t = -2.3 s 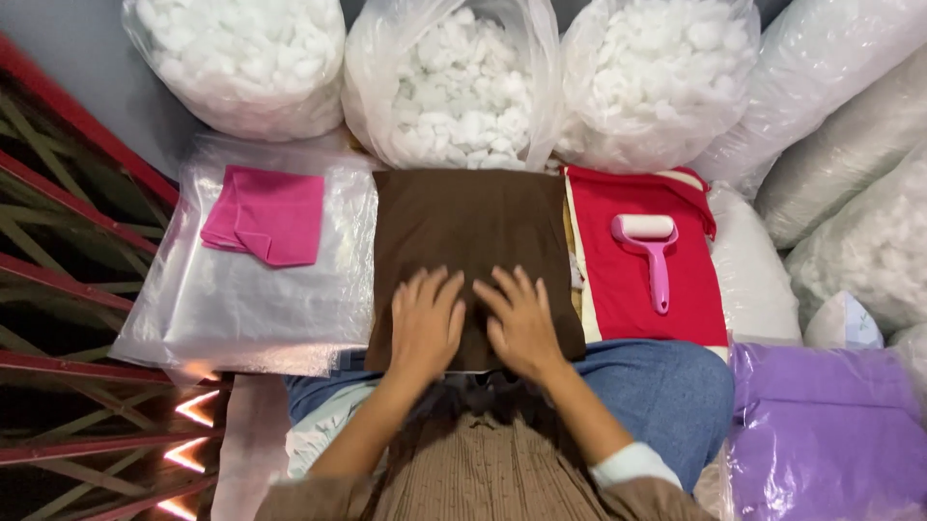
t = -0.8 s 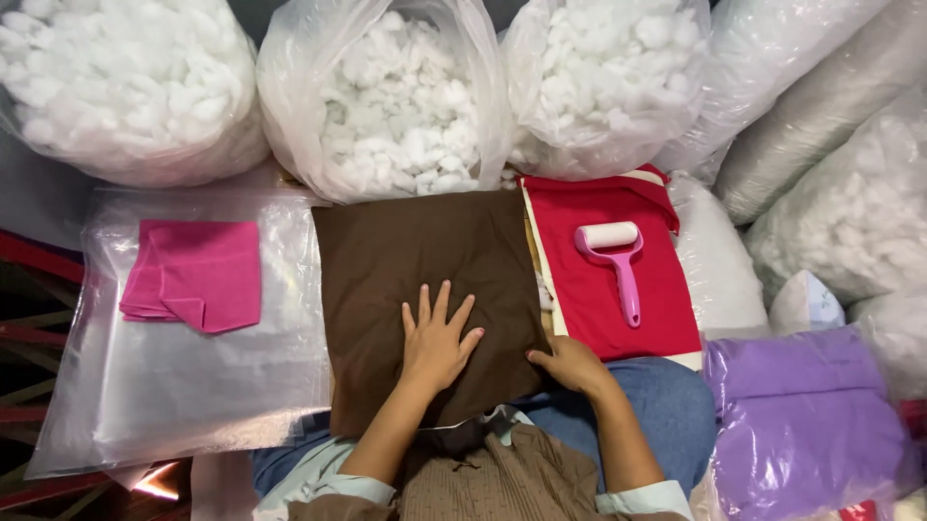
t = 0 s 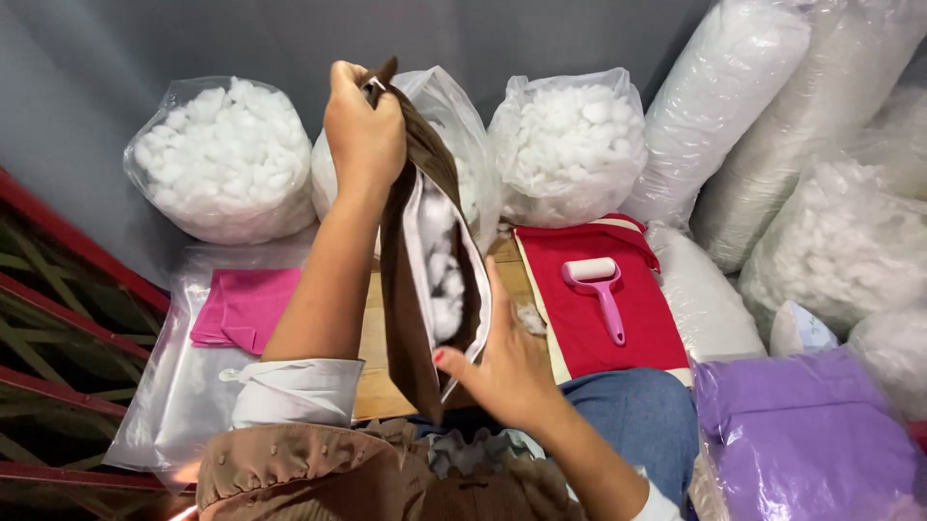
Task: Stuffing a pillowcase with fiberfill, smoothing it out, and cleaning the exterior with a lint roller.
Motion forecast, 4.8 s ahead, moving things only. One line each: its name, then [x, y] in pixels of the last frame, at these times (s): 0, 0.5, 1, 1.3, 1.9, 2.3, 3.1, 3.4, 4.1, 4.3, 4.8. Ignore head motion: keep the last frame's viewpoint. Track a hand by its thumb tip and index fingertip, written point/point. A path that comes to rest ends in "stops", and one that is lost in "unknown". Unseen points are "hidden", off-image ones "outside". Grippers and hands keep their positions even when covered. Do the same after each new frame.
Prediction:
brown zippered pillowcase: [427, 246] [434, 223] [434, 266] [418, 269] [422, 330] [417, 327] [421, 329] [426, 324] [431, 328] [431, 324] [430, 320]
left hand: [381, 99]/[371, 82] [292, 97]/[292, 103] [290, 173]/[291, 169] [304, 355]/[297, 323] [388, 426]/[387, 398] [437, 362]/[429, 339] [431, 400]/[434, 366] [424, 384]/[431, 345] [445, 382]/[438, 346] [448, 370]/[442, 335] [392, 325]/[395, 325]
right hand: [435, 353]/[496, 262] [588, 263]/[574, 221] [587, 180]/[564, 173] [587, 296]/[562, 286] [502, 393]/[497, 385] [474, 377]/[450, 344] [497, 388]/[482, 365] [461, 357]/[452, 330] [468, 347]/[463, 335] [496, 389]/[487, 358] [496, 310]/[500, 311]

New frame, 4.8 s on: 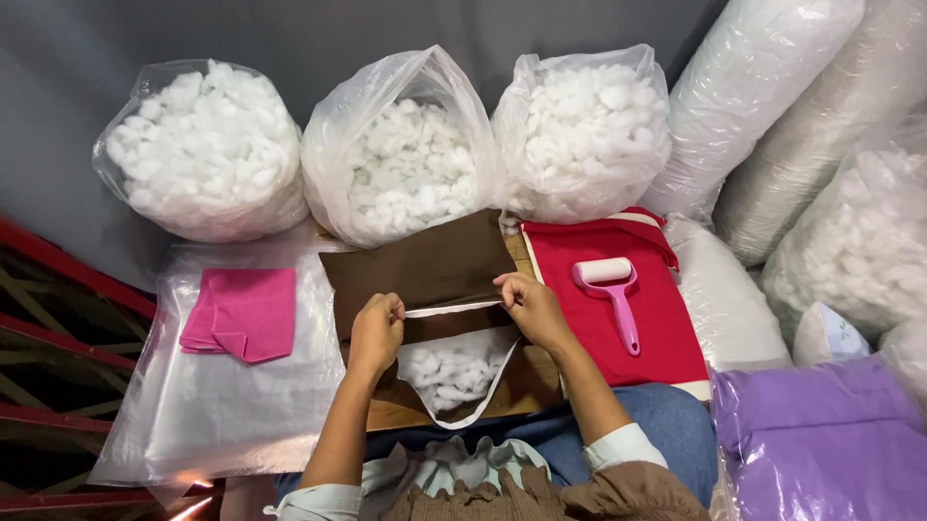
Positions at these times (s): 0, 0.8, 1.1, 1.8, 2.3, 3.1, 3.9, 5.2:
handful of white fiberfill: hidden hidden hidden [411, 223] [483, 287] [501, 348] [505, 340] hidden
left hand: [397, 322]/[400, 323] [518, 319]/[520, 295] [518, 293]/[515, 277] [401, 225]/[402, 228] [478, 295]/[480, 292] [475, 409]/[475, 404] [494, 380]/[480, 358] [450, 342]/[450, 339]
right hand: [507, 306]/[512, 308] [542, 305]/[531, 295] [527, 297]/[524, 283] [418, 229]/[413, 221] [465, 302]/[474, 281] [501, 358]/[503, 349] [496, 353]/[504, 339] [483, 377]/[482, 363]

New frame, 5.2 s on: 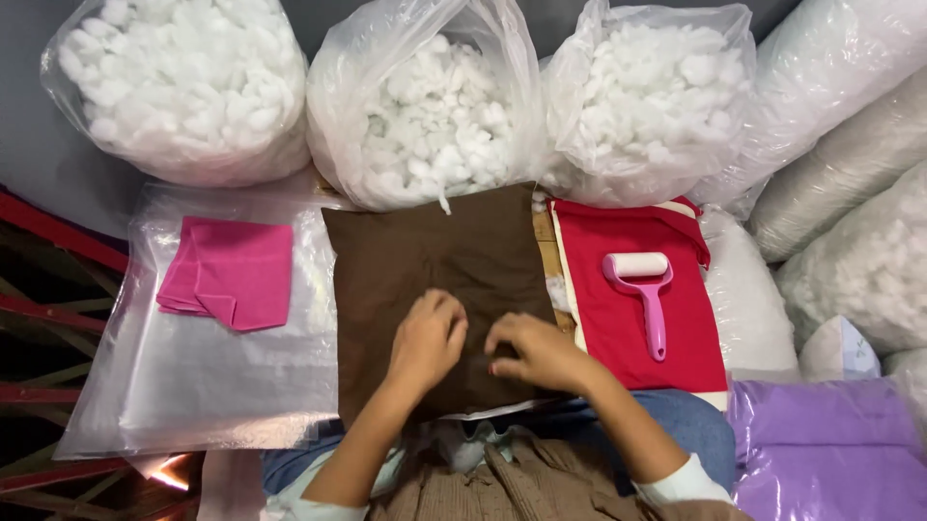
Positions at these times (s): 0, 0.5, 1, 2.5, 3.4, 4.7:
brown zippered pillowcase: [442, 304] [436, 303] [454, 289] [468, 314] [496, 310] [452, 308]
left hand: [461, 326]/[461, 322] [494, 406]/[467, 366] [315, 301]/[308, 274] [408, 407]/[413, 372] [470, 390]/[469, 380] [356, 375]/[355, 368]
right hand: [496, 371]/[496, 355] [531, 363]/[532, 361] [549, 311]/[563, 278] [582, 312]/[572, 293] [505, 383]/[509, 376] [586, 320]/[584, 321]

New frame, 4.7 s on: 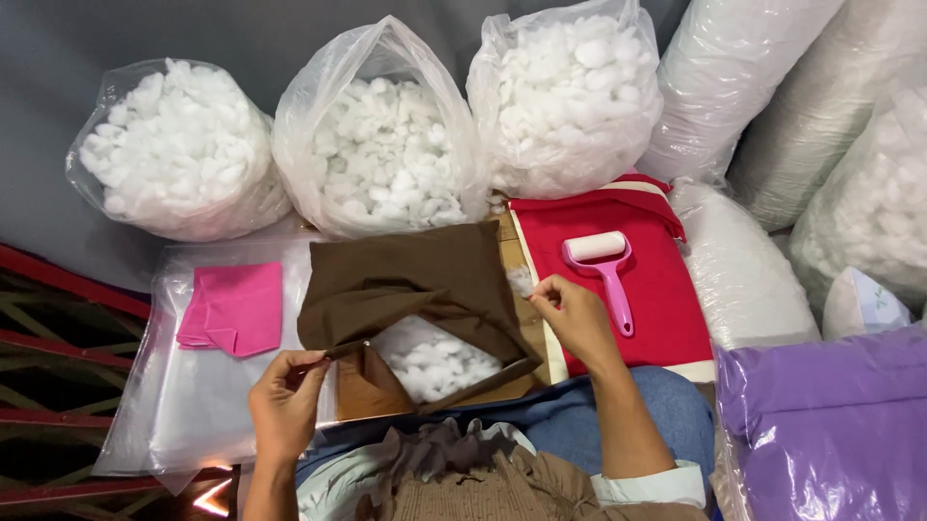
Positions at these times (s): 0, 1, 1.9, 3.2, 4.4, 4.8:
brown zippered pillowcase: [416, 307] [443, 309] [440, 348] [458, 338] [436, 298] [445, 335]
left hand: [324, 366]/[323, 360] [425, 385]/[424, 373] [415, 430]/[398, 373] [441, 304]/[425, 280] [386, 283]/[387, 269] [354, 302]/[344, 277]
right hand: [537, 302]/[539, 304] [451, 375]/[451, 379] [529, 332]/[544, 302] [487, 262]/[514, 242] [510, 311]/[512, 266] [559, 280]/[563, 255]

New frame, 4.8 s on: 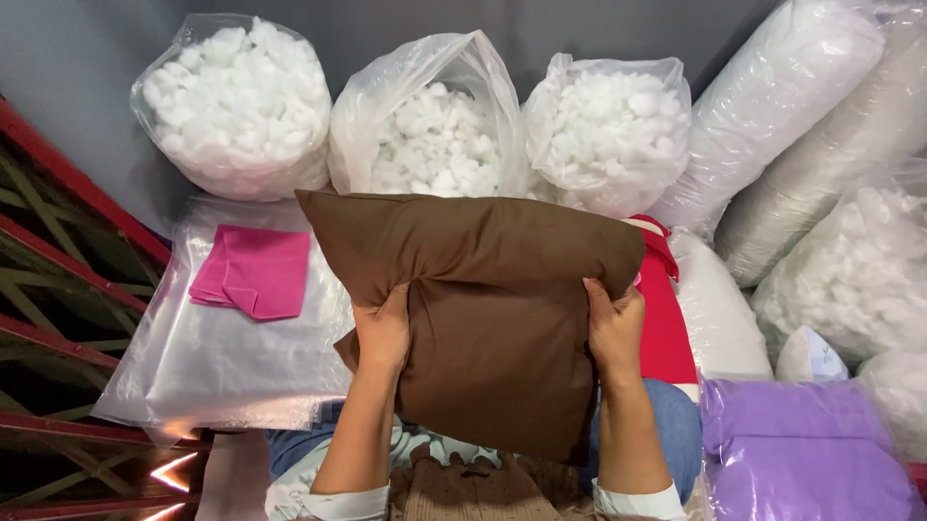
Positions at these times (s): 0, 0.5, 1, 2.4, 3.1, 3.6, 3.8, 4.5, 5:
brown zippered pillowcase: [485, 316] [485, 313] [481, 316] [479, 304] [454, 311] [445, 330] stops
left hand: [406, 274]/[396, 251] [470, 289]/[471, 277] [453, 277]/[468, 265] [375, 304]/[373, 274] [393, 258]/[318, 237] [432, 315]/[410, 303] [442, 322]/[424, 301] [441, 306]/[430, 279] [459, 323]/[443, 310]
right hand: [587, 282]/[591, 262] [516, 288]/[517, 268] [513, 259]/[499, 265] [612, 266]/[596, 258] [529, 258]/[564, 225] [473, 312]/[488, 292] [461, 320]/[470, 295] [454, 307]/[464, 279] [502, 321]/[512, 317]

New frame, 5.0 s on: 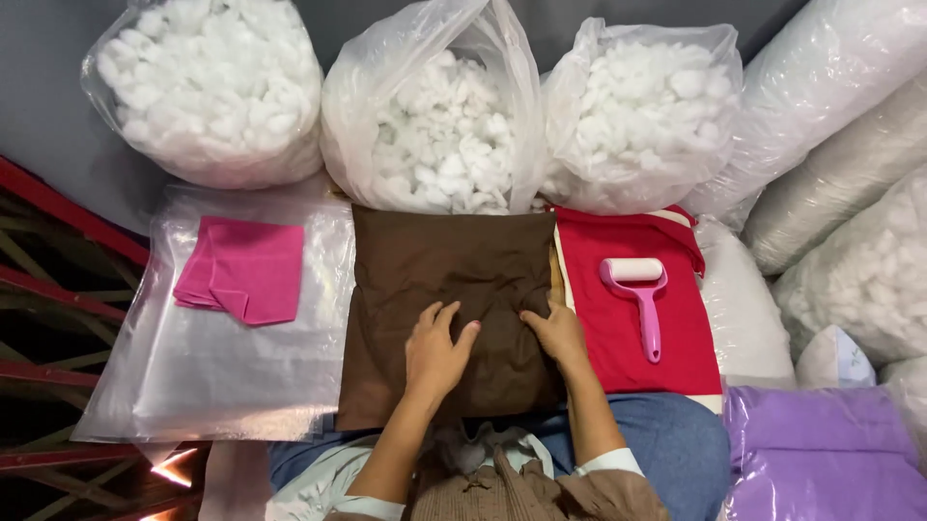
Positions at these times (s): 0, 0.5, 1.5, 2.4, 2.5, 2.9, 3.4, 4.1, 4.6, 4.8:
brown zippered pillowcase: [453, 316] [441, 308] [477, 319] [482, 301] [482, 301] [482, 301] [482, 301] [482, 301] [478, 304] [480, 313]
left hand: [475, 325]/[457, 306] [395, 335]/[397, 343] [473, 307]/[450, 283] [480, 290]/[455, 266] [494, 313]/[473, 278] [492, 337]/[477, 303] [468, 349]/[451, 321] [466, 280]/[446, 252] [432, 297]/[415, 271] [408, 321]/[395, 287]
right hand: [521, 313]/[532, 306] [474, 376]/[442, 330] [493, 293]/[502, 272] [511, 285]/[525, 264] [506, 297]/[515, 267] [495, 324]/[501, 289] [504, 336]/[517, 307] [497, 275]/[512, 246] [530, 286]/[556, 260] [544, 290]/[555, 282]

